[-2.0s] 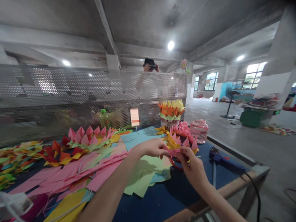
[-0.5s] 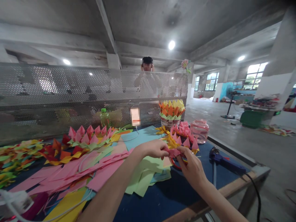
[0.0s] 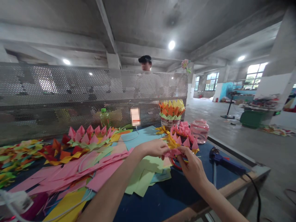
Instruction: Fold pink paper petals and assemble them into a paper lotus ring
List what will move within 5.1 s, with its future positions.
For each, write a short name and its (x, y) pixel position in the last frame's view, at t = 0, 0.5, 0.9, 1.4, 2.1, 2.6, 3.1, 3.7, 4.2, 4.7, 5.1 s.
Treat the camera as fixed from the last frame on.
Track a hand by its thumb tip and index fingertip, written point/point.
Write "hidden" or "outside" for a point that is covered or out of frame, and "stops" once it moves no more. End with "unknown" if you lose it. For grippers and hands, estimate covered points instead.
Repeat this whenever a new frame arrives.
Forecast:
left hand: (171, 151)/(166, 159) (170, 153)/(168, 158) (173, 158)/(171, 155) (173, 153)/(168, 158) (171, 152)/(167, 157) (172, 154)/(168, 157) (172, 155)/(169, 157) stops
right hand: (180, 155)/(178, 151) (180, 155)/(178, 151) (180, 157)/(177, 151) (179, 156)/(178, 145) (179, 156)/(176, 155) (178, 156)/(176, 158) (178, 157)/(176, 159) (175, 158)/(178, 162) (175, 160)/(176, 163) (177, 154)/(175, 161) (175, 156)/(176, 163)

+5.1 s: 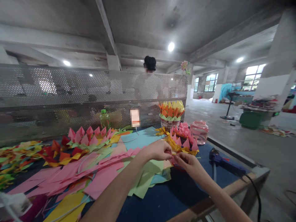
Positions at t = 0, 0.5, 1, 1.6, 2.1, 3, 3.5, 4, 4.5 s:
pink folded paper petal chain: (132, 153) (131, 155) (133, 157) (129, 160) (122, 162) (138, 126) (129, 173) (135, 167) (147, 162)
left hand: (172, 158)/(170, 159) (172, 158)/(171, 158) (169, 158)/(172, 159) (126, 159)/(122, 162) (99, 167)/(107, 162) (118, 138)/(121, 134) unknown
right hand: (175, 157)/(176, 164) (173, 159)/(175, 164) (175, 159)/(175, 162) (174, 161)/(172, 157) (175, 162)/(173, 157) (190, 173)/(184, 168) (168, 185)/(166, 185) (165, 182)/(164, 188) (170, 181)/(167, 183)

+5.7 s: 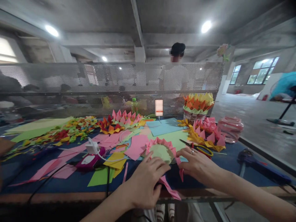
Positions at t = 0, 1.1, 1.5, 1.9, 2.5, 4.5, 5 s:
pink folded paper petal chain: (163, 148) (165, 151) (166, 151) (167, 151) (167, 151) (174, 145) (174, 144)
blue hot glue gun: (261, 166) (261, 166) (261, 166) (261, 166) (261, 166) (261, 166) (256, 161)
left hand: (162, 186)/(172, 172) (165, 163)/(162, 166) (165, 165)/(164, 168) (166, 165)/(164, 169) (165, 164)/(163, 168) (169, 169)/(171, 172) (167, 167)/(168, 164)
right hand: (183, 170)/(183, 171) (180, 170)/(180, 165) (179, 173)/(178, 166) (180, 172)/(180, 167) (183, 167)/(181, 167) (252, 164)/(246, 158) (259, 165)/(257, 160)

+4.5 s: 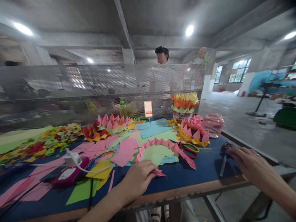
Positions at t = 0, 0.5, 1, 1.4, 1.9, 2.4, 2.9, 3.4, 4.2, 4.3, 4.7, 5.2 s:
pink folded paper petal chain: (161, 147) (161, 146) (158, 145) stops
blue hot glue gun: (229, 150) (234, 153) (196, 155) (178, 162) (177, 164) (171, 164) (169, 166) (176, 169) hidden hidden hidden (219, 146)
left hand: (155, 173)/(158, 175) (154, 170)/(154, 168) (154, 167)/(159, 166) (150, 169)/(156, 170) (152, 170)/(156, 173) (152, 170)/(157, 173) (151, 171)/(156, 173) (150, 171)/(156, 172) (150, 168)/(155, 171) (149, 167)/(154, 170) (148, 165)/(152, 168) (148, 163)/(152, 167)
right hand: (231, 156)/(226, 152) (237, 156)/(235, 152) (209, 173)/(205, 169) (191, 180)/(188, 174) (188, 185)/(186, 181) (181, 184)/(183, 183) (180, 186)/(183, 185) (185, 187)/(187, 186) unknown

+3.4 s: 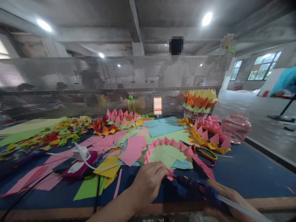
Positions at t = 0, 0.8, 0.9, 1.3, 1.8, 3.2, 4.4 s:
pink folded paper petal chain: (168, 147) (168, 146) (169, 146) (170, 147) (171, 147) (159, 146) (162, 147)
blue hot glue gun: (205, 191) hidden hidden hidden (255, 159) stops
left hand: (162, 176)/(168, 179) (161, 174)/(168, 177) (161, 172)/(166, 176) (159, 169)/(164, 174) (160, 168)/(164, 173) (162, 158)/(158, 157) (163, 160)/(159, 159)

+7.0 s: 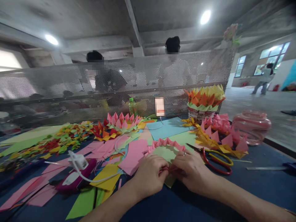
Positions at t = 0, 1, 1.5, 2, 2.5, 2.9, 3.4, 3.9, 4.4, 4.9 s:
pink folded paper petal chain: (166, 152) (166, 152) (163, 160) (166, 161) (165, 161) (165, 146) (163, 143) stops
left hand: (166, 172)/(168, 174) (169, 174)/(167, 174) (145, 142)/(147, 145) (146, 144)/(143, 151) (149, 160)/(148, 151) (147, 148)/(150, 140) (146, 139)/(144, 137) (144, 138)/(145, 137) (139, 135)/(139, 134) (139, 136)/(140, 136)
right hand: (175, 171)/(175, 173) (174, 169)/(177, 174) (171, 183)/(176, 175) (185, 144)/(181, 142) (178, 152)/(178, 151) (177, 141)/(177, 142) (185, 134)/(182, 132) (184, 133)/(183, 130) (183, 131)/(182, 129) (184, 133)/(182, 132)

